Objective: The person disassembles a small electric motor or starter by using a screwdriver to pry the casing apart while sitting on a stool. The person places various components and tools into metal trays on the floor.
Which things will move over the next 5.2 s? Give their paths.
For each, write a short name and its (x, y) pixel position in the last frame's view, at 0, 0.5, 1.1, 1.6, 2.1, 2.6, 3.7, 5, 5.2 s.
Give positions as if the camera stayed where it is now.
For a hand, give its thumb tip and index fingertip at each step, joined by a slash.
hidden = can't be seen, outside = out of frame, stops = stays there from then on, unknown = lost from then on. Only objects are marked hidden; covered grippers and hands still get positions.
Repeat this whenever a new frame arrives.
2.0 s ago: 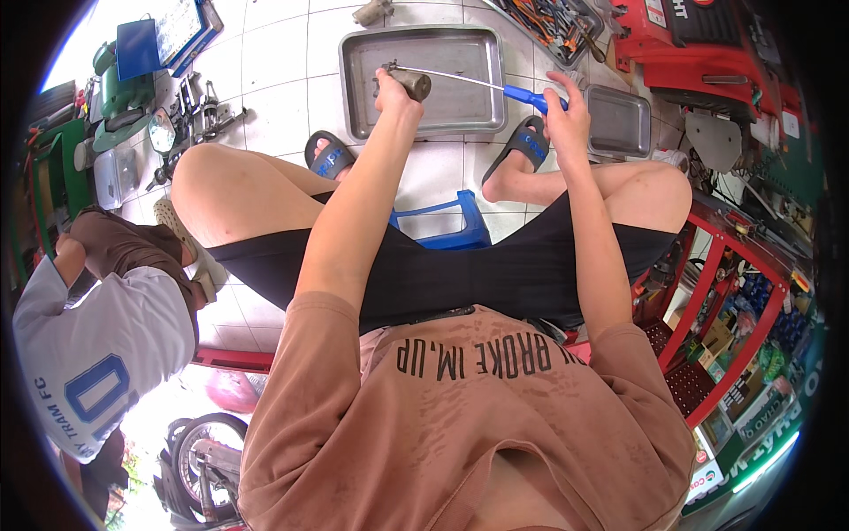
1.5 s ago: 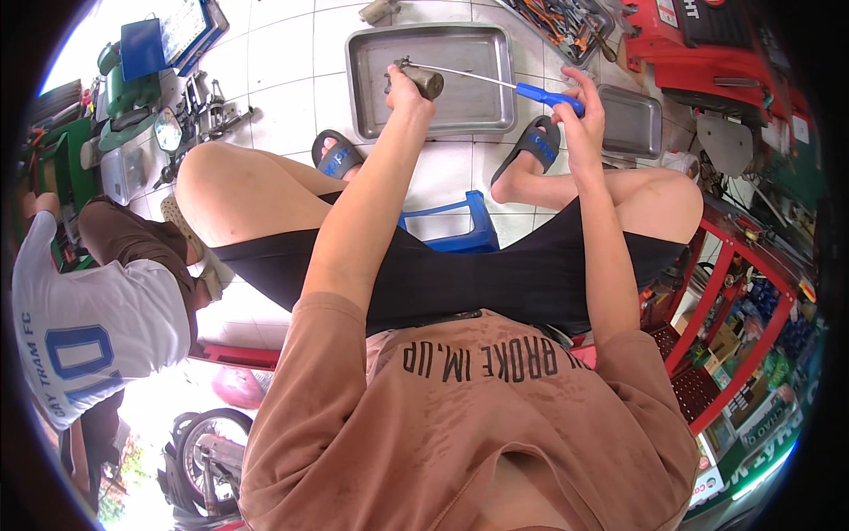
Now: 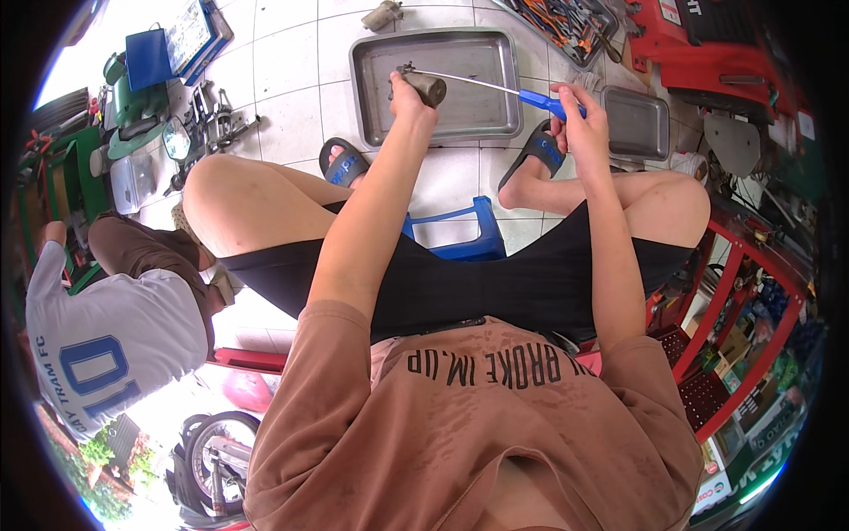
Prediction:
blue-handled screwdriver: (524, 96) (529, 92) (529, 95) (533, 97) (537, 101) (541, 111) (593, 69) (498, 114) (504, 105)
motor end cap with brush holder: (405, 73) (409, 74) (409, 74) (409, 73) (400, 84) (402, 85) (443, 74) (452, 83) (468, 84)
left hand: (394, 70)/(409, 77) (397, 72)/(411, 77) (396, 71)/(410, 77) (398, 67)/(409, 76) (391, 77)/(399, 90) (390, 78)/(399, 91) (451, 84)/(432, 71) (446, 117)/(414, 56) (455, 122)/(427, 62)
right hand: (560, 97)/(553, 90) (564, 101)/(560, 90) (562, 101)/(562, 88) (563, 98)/(559, 97) (556, 103)/(556, 102) (555, 111)/(557, 111) (626, 73)/(627, 71) (458, 112)/(449, 71) (465, 120)/(449, 67)

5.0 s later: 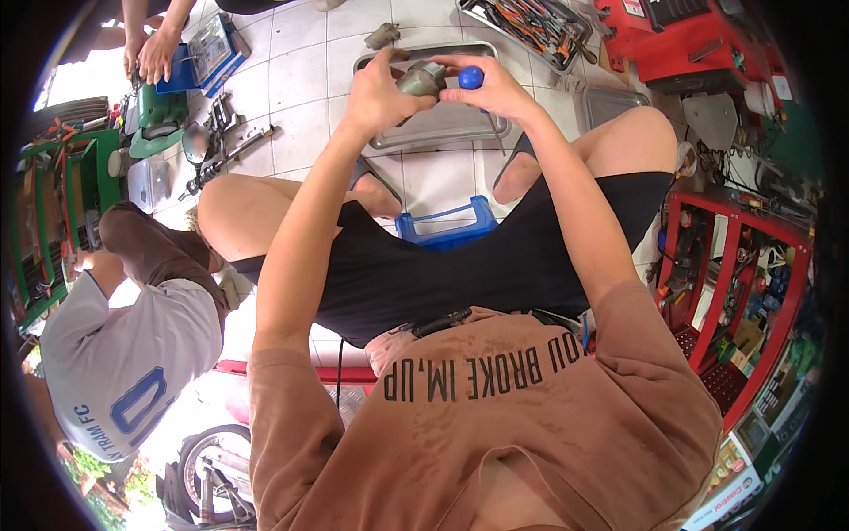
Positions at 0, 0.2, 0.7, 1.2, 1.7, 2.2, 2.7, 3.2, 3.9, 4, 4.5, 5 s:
blue-handled screwdriver: (478, 97) (479, 83) (481, 89) (478, 89) (476, 85) (491, 77) (497, 81) (497, 74) (513, 79) (512, 79) (503, 83) (503, 77)
cylindrical metal motor housing with armature: (417, 84) (427, 80) (431, 72) (509, 47) (421, 55) (415, 59) (417, 60) (415, 61) (387, 51) (389, 52) (393, 53) (399, 55)
motor end cap with brush holder: (436, 74) (449, 70) (464, 56) (479, 44) (461, 53) (455, 56) (458, 56) (457, 54) (488, 41) (487, 40) (491, 45) (512, 42)
left hand: (433, 101)/(405, 56) (439, 101)/(415, 58) (452, 90)/(412, 40) (452, 66)/(433, 25) (442, 63)/(415, 41) (427, 57)/(411, 52) (427, 55)/(415, 52) (423, 56)/(415, 52) (373, 42)/(388, 44) (373, 42)/(389, 44) (367, 43)/(394, 42) (366, 46)/(391, 43)
right hand: (443, 97)/(434, 65) (448, 98)/(432, 58) (471, 71)/(448, 48) (516, 34)/(462, 24) (464, 53)/(451, 51) (449, 59)/(452, 46) (452, 54)/(453, 48) (451, 54)/(452, 51) (499, 33)/(489, 47) (500, 33)/(489, 47) (520, 31)/(479, 42) (550, 31)/(476, 33)

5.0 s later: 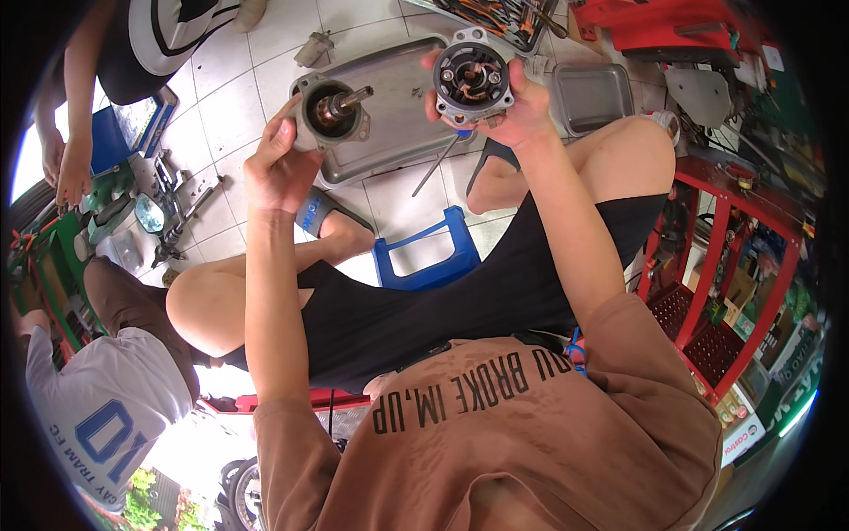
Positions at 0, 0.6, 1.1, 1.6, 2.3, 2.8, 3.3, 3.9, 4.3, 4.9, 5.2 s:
blue-handled screwdriver: (463, 133) (465, 133) (470, 126) (468, 119) (465, 118) (454, 118) (453, 136) (445, 142) (452, 129) (446, 149) (449, 140)
cylindrical metal motor housing with armature: (326, 113) (326, 120) (323, 121) (331, 121) (337, 118) (339, 123) (340, 131) (345, 140) (339, 136) (307, 161) (325, 155)
motor end cap with brush holder: (471, 78) (449, 83) (425, 86) (415, 89) (408, 93) (404, 97) (410, 92) (409, 104) (409, 98) (441, 99) (417, 106)
left hand: (281, 122)/(315, 91) (281, 127)/(311, 93) (313, 123)/(320, 98) (335, 118)/(328, 99) (349, 119)/(331, 101) (354, 126)/(329, 106) (361, 135)/(326, 108) (363, 148)/(330, 110) (358, 146)/(326, 113) (307, 177)/(279, 129) (340, 169)/(303, 127)
right hand: (525, 61)/(419, 67) (496, 60)/(421, 72) (439, 64)/(419, 92) (416, 77)/(411, 84) (402, 88)/(406, 84) (394, 99)/(404, 89) (424, 73)/(418, 104) (417, 85)/(410, 109) (417, 85)/(404, 98) (478, 63)/(408, 83) (439, 86)/(410, 110)

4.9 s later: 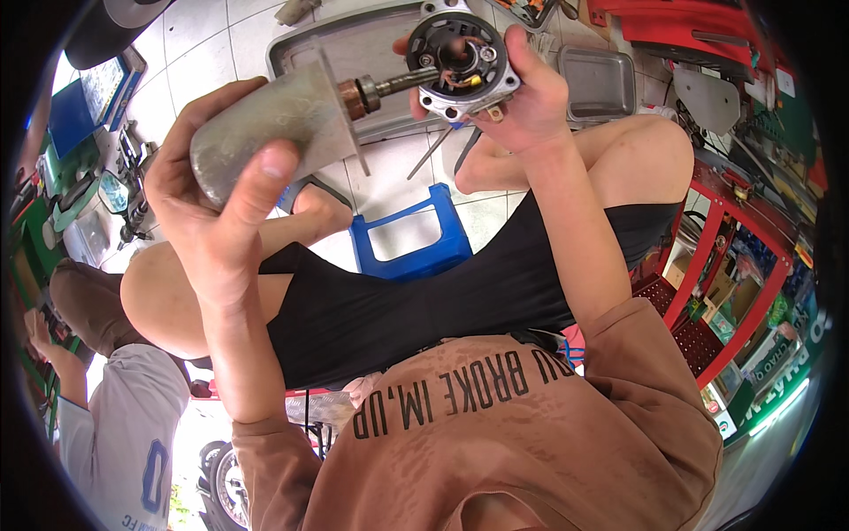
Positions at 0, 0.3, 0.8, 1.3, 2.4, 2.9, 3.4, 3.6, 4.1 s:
blue-handled screwdriver: (459, 123) (464, 113) (465, 106) (471, 104) (505, 95) (520, 97) (495, 108) (507, 131) (537, 52)
cylindrical metal motor housing with armature: (279, 130) (303, 123) (321, 121) (336, 114) (394, 159) (425, 207) (259, 126) (247, 93) (346, 89)
motor end cap with brush holder: (459, 61) (427, 67) (413, 72) (417, 59) (438, 75) (460, 98) (478, 41) (521, 36) outside
left hand: (276, 155)/(245, 89) (323, 142)/(276, 85) (347, 142)/(295, 86) (366, 134)/(302, 81) (395, 187)/(386, 153) (420, 243)/(461, 249) (260, 135)/(233, 96) (223, 93)/(237, 78) (333, 83)/(322, 92)
right hand: (514, 25)/(417, 38) (462, 44)/(416, 72) (430, 55)/(407, 70) (418, 52)/(406, 54) (466, 78)/(429, 50) (540, 120)/(408, 58) (519, 30)/(461, 23) (590, 14)/(461, 0) outside

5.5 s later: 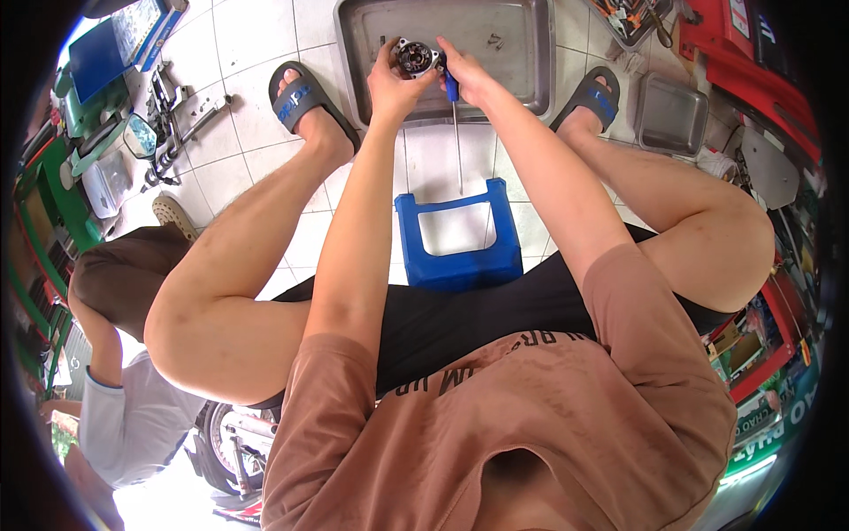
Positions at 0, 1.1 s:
blue-handled screwdriver: (454, 98) (434, 91)
left hand: (435, 72)/(398, 40) (424, 53)/(412, 47)
right hand: (437, 37)/(436, 63) (429, 39)/(425, 38)

